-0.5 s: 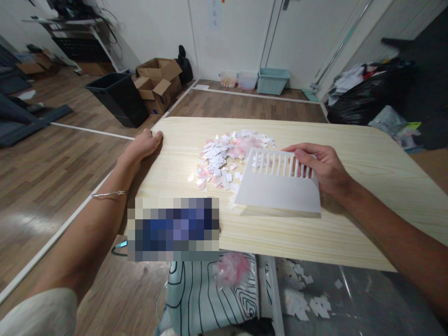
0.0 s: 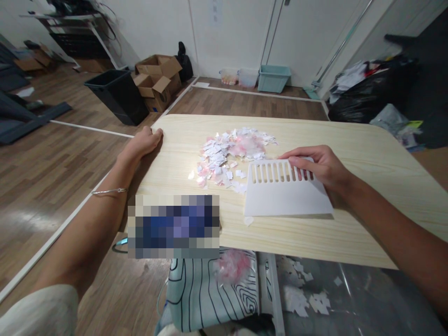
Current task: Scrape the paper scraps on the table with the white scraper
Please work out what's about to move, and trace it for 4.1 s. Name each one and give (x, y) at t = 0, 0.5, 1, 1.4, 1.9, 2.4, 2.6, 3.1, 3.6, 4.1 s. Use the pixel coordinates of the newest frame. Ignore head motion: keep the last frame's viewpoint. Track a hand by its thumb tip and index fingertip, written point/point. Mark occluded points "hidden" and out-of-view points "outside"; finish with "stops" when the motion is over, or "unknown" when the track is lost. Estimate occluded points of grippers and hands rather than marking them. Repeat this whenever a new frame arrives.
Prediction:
white slotted plastic scraper: (287, 189) (297, 182) (312, 181) (320, 189) (312, 202) (320, 203) (316, 207) (319, 203) (316, 198) (301, 184)
white paper scrap: (249, 220) (260, 210) (273, 204) (289, 230) (292, 247) (296, 255) (295, 259) (294, 255) hidden hidden
right hand: (284, 160)/(280, 162) (294, 155)/(291, 155) (309, 151)/(306, 153) (314, 155)/(311, 155) (302, 166)/(298, 170) (309, 168)/(304, 171) (306, 173)/(300, 176) (307, 167)/(302, 170) (309, 160)/(303, 162) (308, 155)/(302, 153)

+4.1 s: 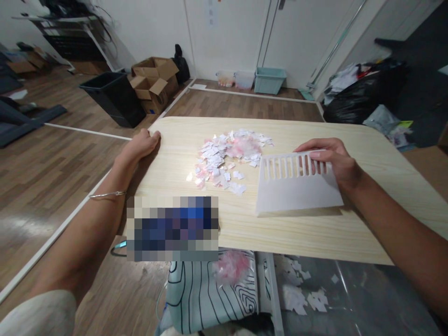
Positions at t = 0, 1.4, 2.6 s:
white slotted plastic scraper: (298, 184) (277, 214) (320, 247)
right hand: (304, 156)/(298, 154) (321, 252)/(300, 237) (407, 310)/(391, 289)

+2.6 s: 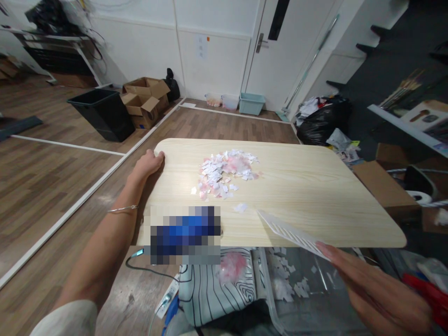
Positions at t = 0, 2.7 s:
white slotted plastic scraper: (294, 236) (270, 264)
right hand: (343, 269)/(329, 252) (277, 269)/(271, 265)

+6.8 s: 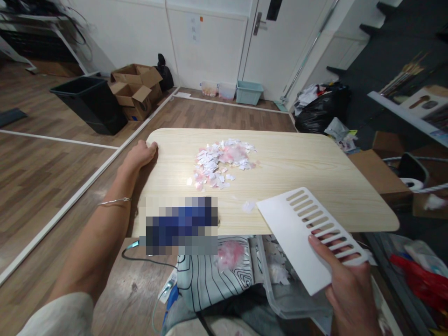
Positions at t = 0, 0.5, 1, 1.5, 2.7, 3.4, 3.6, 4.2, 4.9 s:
white slotted plastic scraper: (309, 235) (318, 243) (326, 255) (329, 263) (338, 275) (317, 249) (308, 238) (290, 231) (325, 267)
white paper scrap: (252, 205) (263, 210) (267, 217) (270, 220) (277, 235) hidden hidden hidden hidden
white paper scrap: (246, 206) (246, 206) (246, 206) (246, 206) (246, 206) (246, 206) (246, 206) (258, 216) (271, 227)
right hand: (307, 233)/(315, 230) (315, 239)/(326, 239) (326, 251)/(335, 249) (340, 256)/(346, 260) (344, 266)/(347, 267) unknown

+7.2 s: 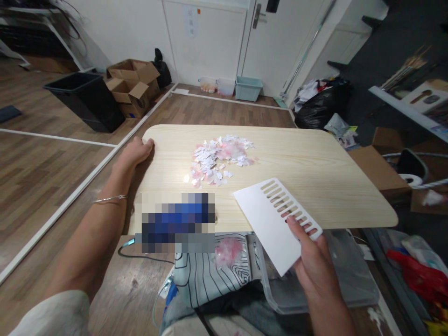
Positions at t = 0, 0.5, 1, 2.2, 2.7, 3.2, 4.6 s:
white slotted plastic scraper: (277, 222) (283, 228) (307, 251) (315, 253) (326, 254) hidden (275, 227)
right hand: (285, 213)/(283, 211) (288, 218)/(288, 217) (311, 240)/(316, 241) (317, 248)/(325, 246) (328, 252)/(337, 251) unknown

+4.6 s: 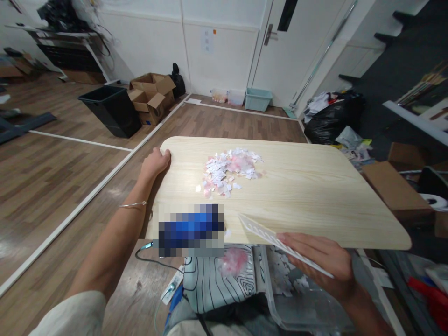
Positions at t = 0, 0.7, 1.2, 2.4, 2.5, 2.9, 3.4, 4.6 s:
white slotted plastic scraper: (281, 244) (280, 282) (271, 288) (274, 288) (272, 283) (267, 242) (266, 226) (282, 256)
white paper scrap: (236, 186) (236, 186) (236, 186) (236, 186) (236, 186) (236, 186) (236, 186) (236, 217)
left hand: (169, 150)/(159, 152) (172, 141)/(164, 146) (170, 144)/(163, 149) stops
right hand: (292, 249)/(279, 243) (296, 301)/(278, 279) (286, 309)/(267, 283) (282, 304)/(269, 284) (282, 299)/(268, 280) (286, 253)/(265, 241) (277, 242)/(259, 224) (299, 280)/(278, 254)

